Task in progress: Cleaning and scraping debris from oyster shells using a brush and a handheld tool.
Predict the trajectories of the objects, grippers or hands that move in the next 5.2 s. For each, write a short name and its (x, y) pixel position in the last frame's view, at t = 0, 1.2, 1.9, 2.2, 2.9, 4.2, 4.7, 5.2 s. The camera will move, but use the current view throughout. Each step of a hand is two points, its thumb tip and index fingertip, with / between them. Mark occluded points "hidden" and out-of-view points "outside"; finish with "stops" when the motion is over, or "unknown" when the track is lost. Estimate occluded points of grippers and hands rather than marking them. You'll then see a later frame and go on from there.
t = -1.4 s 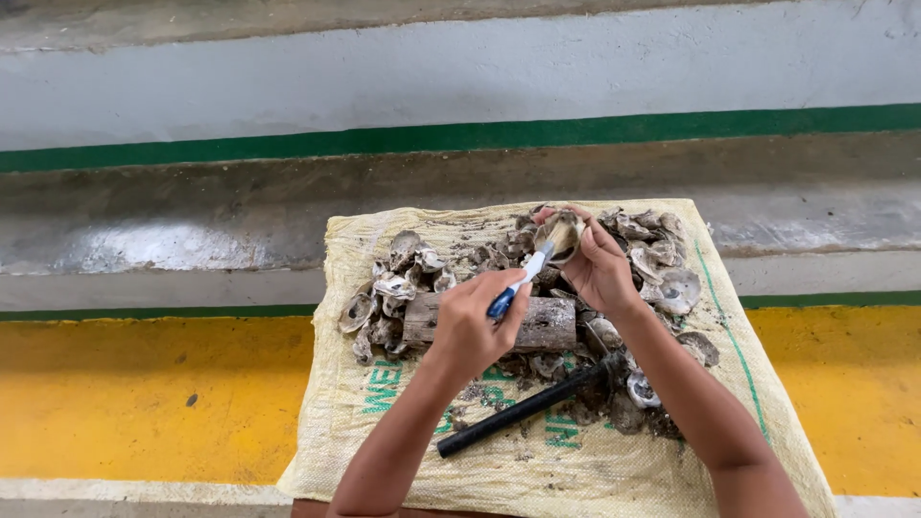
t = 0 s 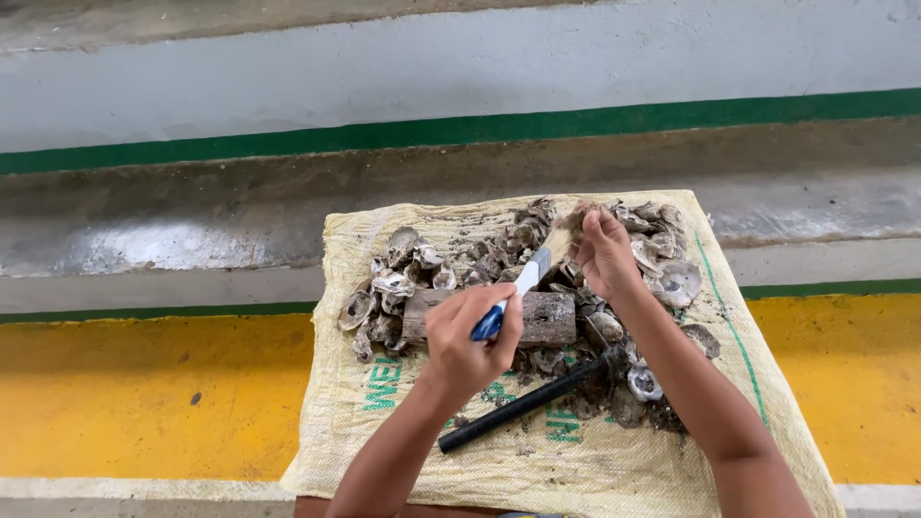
blue and white paintbrush: (524, 282) (522, 254) (537, 252) (539, 255) (529, 267) (489, 247) (529, 290) (496, 265)
gray-brown oyster shell: (580, 224) (582, 219) (598, 210) (600, 208) (602, 203) (584, 225) (573, 231) (573, 251)
left hand: (515, 299)/(514, 292) (513, 285)/(511, 263) (529, 293)/(528, 271) (532, 292)/(530, 269) (535, 296)/(528, 275) (483, 256)/(480, 252) (525, 301)/(513, 292) (485, 264)/(483, 269)
right hand: (590, 214)/(583, 219) (587, 232)/(580, 226) (591, 223)/(585, 217) (594, 218)/(589, 215) (610, 208)/(601, 202) (595, 222)/(584, 214) (583, 227)/(576, 230) (581, 246)/(566, 246)

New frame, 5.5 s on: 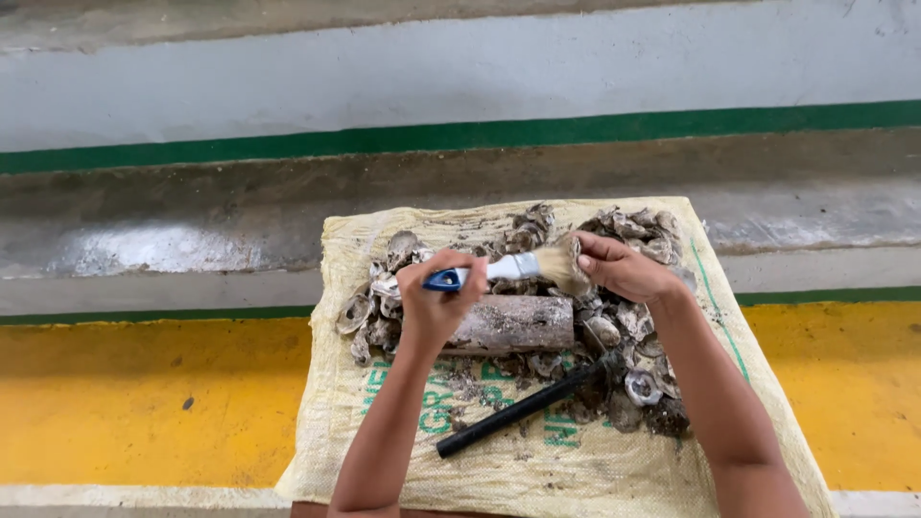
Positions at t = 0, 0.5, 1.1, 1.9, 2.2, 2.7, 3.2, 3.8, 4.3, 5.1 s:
blue and white paintbrush: (502, 269) (506, 264) (514, 264) (495, 252) (501, 251) (489, 251) (477, 243) (489, 249) (517, 263) (480, 247)
gray-brown oyster shell: (573, 262) (561, 260) (572, 247) (557, 226) (553, 227) (553, 230) (556, 227) (558, 223) (563, 221) (556, 230)
left hand: (485, 266)/(482, 274) (502, 276)/(497, 278) (513, 272)/(498, 262) (508, 258)/(500, 262) (498, 256)/(489, 259) (488, 247)/(481, 255) (493, 249)/(479, 253) (503, 255)/(490, 256) (525, 277)/(507, 274) (486, 251)/(469, 253)
right hand: (578, 261)/(559, 254) (572, 252)/(546, 236) (570, 264)/(564, 221) (588, 248)/(580, 241) (583, 249)/(574, 244) (575, 247)/(572, 243) (585, 248)/(579, 246) (588, 247)/(581, 243) (587, 246)/(586, 241) (582, 246)/(578, 243)

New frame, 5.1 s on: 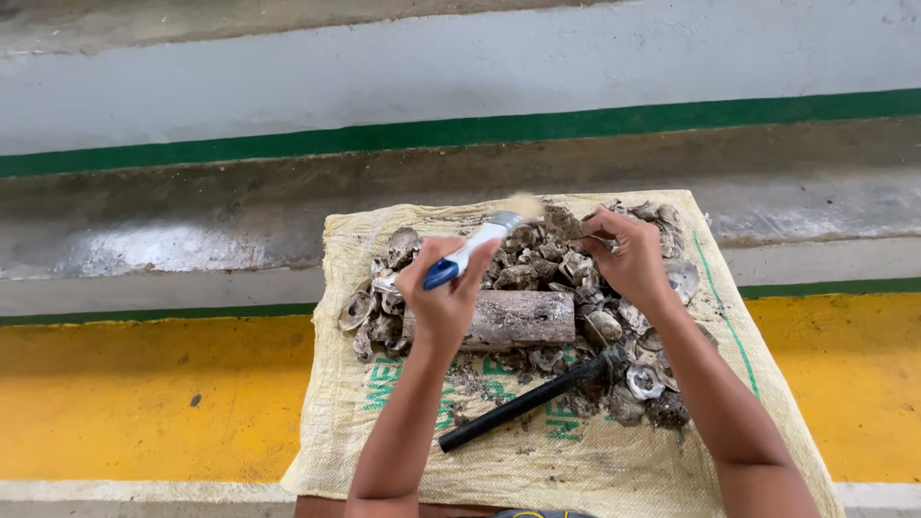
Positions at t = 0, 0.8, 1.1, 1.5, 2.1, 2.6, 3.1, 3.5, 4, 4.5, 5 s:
blue and white paintbrush: (484, 240) (514, 250) (512, 251) (502, 247) (489, 239) (485, 240) (494, 252) (503, 248) (528, 261) (479, 239) (516, 259)
gray-brown oyster shell: (560, 224) (569, 220) (571, 231) (558, 240) (568, 221) (573, 219) (569, 217) (579, 219) (578, 218) (571, 229) (570, 225)
left hand: (490, 244)/(473, 246) (525, 268)/(509, 257) (520, 270)/(504, 256) (523, 264)/(508, 256) (491, 246)/(481, 245) (486, 249)/(472, 249) (512, 255)/(497, 259) (514, 258)/(496, 254) (545, 287)/(527, 279) (481, 240)/(470, 239) (521, 262)/(508, 254)
right hand: (585, 240)/(581, 237) (596, 238)/(589, 227) (587, 246)/(573, 233) (579, 252)/(567, 239) (595, 236)/(585, 232) (596, 234)/(603, 234) (593, 232)/(596, 232) (603, 215)/(606, 219) (605, 215)/(599, 220) (598, 221)/(592, 218) (586, 234)/(571, 213)

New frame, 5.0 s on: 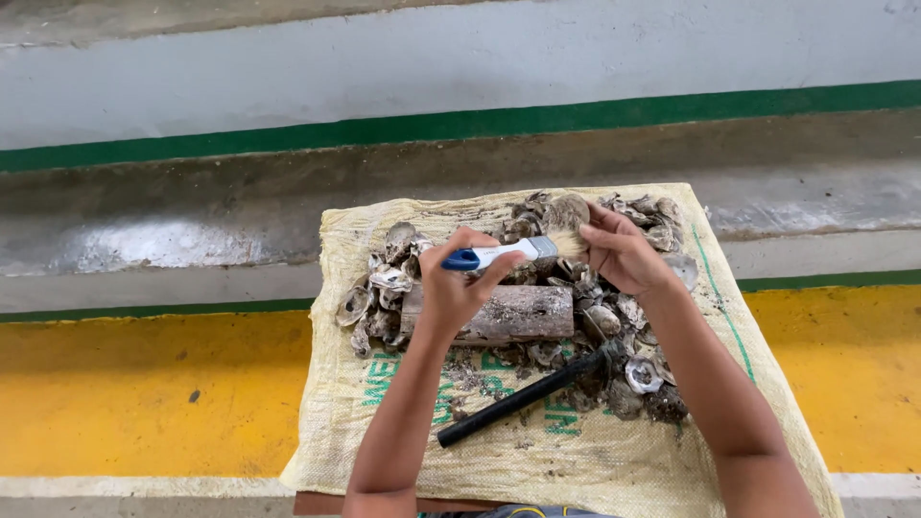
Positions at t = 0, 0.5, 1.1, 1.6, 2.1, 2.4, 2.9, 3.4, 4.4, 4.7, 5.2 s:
blue and white paintbrush: (512, 253) (514, 248) (500, 251) (516, 259) (488, 240) (480, 233) (397, 233) (320, 256) (441, 281) stops
black-handled hammer: (528, 393) (528, 393) (528, 393) (528, 393) (528, 393) (528, 393) (528, 393) (528, 393) (528, 393) (537, 387) (521, 353)
gray-brown oyster shell: (567, 217) (564, 233) (565, 236) (575, 241) (564, 239) (565, 233) (540, 224) (489, 237) (395, 260) stops
left hand: (518, 256)/(504, 248) (504, 254)/(489, 244) (518, 264)/(497, 267) (513, 265)/(500, 257) (475, 236)/(469, 243) (465, 228)/(461, 239) (387, 225)/(382, 233) (304, 253)/(293, 268) (444, 361)/(473, 331) (515, 421)/(517, 376) (499, 396)/(499, 365)
right hand: (584, 226)/(568, 205) (568, 257)/(557, 212) (566, 262)/(565, 246) (567, 259)/(569, 244) (563, 267)/(568, 260) (562, 262)/(561, 249) (542, 253)/(542, 218) (408, 269)/(371, 268) (631, 205)/(630, 189) (643, 215)/(640, 201) (664, 272)/(610, 236)

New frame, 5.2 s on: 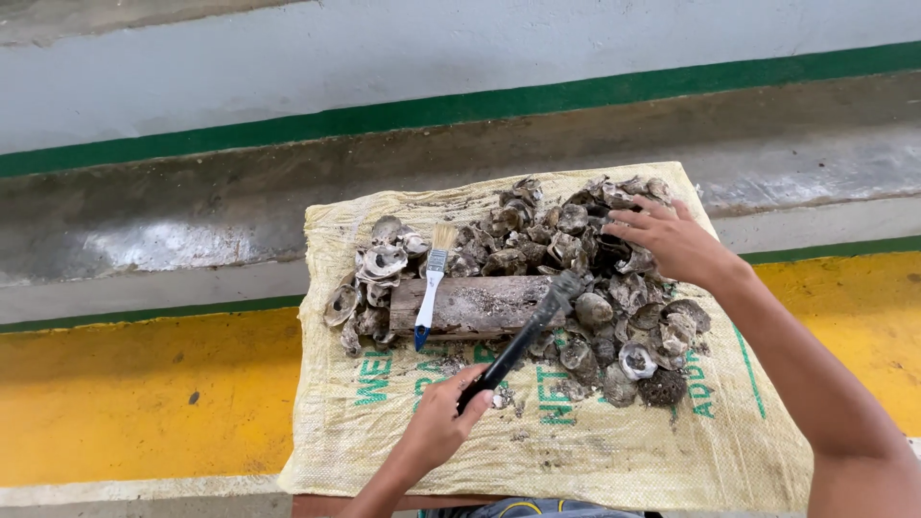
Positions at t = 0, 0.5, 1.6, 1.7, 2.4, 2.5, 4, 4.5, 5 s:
black-handled hammer: (515, 350) (475, 323) (481, 337) (483, 336) (481, 337) (482, 341) (498, 349) (477, 341) (500, 348)
round beige oyster shell: hidden (604, 246) (553, 285) (552, 287) (551, 283) (552, 285) (558, 292) (554, 286) (560, 291)
left hand: (494, 395)/(493, 363) (469, 382)/(464, 352) (472, 390)/(461, 362) (474, 392)/(463, 363) (471, 392)/(461, 361) (474, 393)/(463, 361) (482, 405)/(467, 366) (476, 401)/(455, 360) (482, 402)/(465, 362)
right hand: (659, 258)/(603, 222) (604, 280)/(593, 229) (559, 316)/(546, 264) (562, 308)/(544, 263) (545, 308)/(548, 255) (546, 310)/(547, 258) (552, 314)/(547, 266) stops

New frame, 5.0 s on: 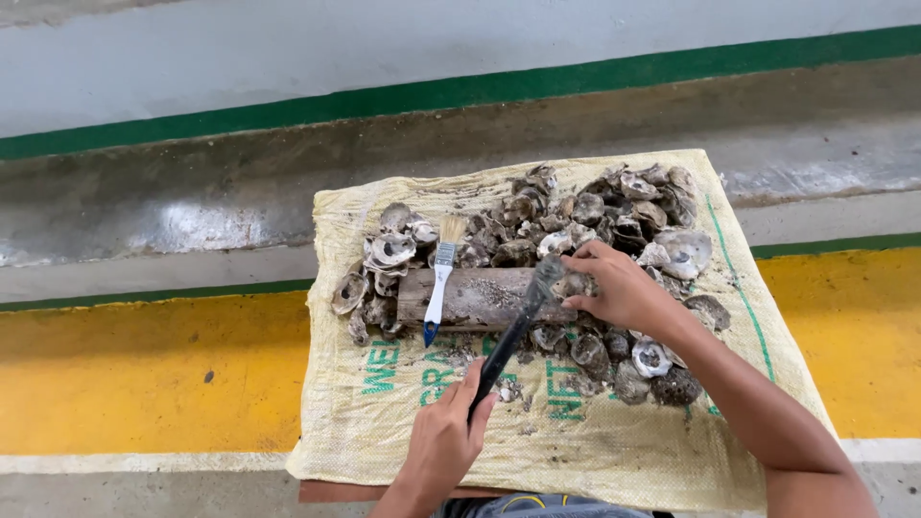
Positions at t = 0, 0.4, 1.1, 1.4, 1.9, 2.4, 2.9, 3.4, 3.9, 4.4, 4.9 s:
black-handled hammer: (511, 340) (495, 334) (509, 339) (496, 336) (514, 336) (446, 320) (460, 321) (470, 319) (471, 319) (474, 323) (487, 340)
round beige oyster shell: (574, 283) (568, 279) (572, 282) (571, 283) (577, 281) (549, 364) stops
small white oyster shell: (555, 245) (555, 245) (555, 245) (555, 245) (555, 245) (555, 245) (555, 262) (539, 283) (545, 278) (560, 285) (558, 283)
left hand: (492, 393)/(475, 353) (487, 393)/(468, 352) (491, 394)/(474, 356) (486, 391)/(468, 351) (492, 387)/(476, 347) (440, 374)/(420, 340) (452, 377)/(437, 343) (458, 375)/(443, 342) (460, 370)/(448, 341) (460, 380)/(452, 350) (471, 390)/(459, 355)
right hand: (564, 305)/(564, 257) (563, 304)/(563, 256) (565, 302)/(564, 258) (567, 299)/(567, 257) (566, 299)/(568, 258) (551, 372)/(526, 329) (589, 274)/(566, 271) (584, 302)/(558, 296) (548, 303)/(552, 261) (555, 321)/(556, 268) (552, 310)/(552, 259)

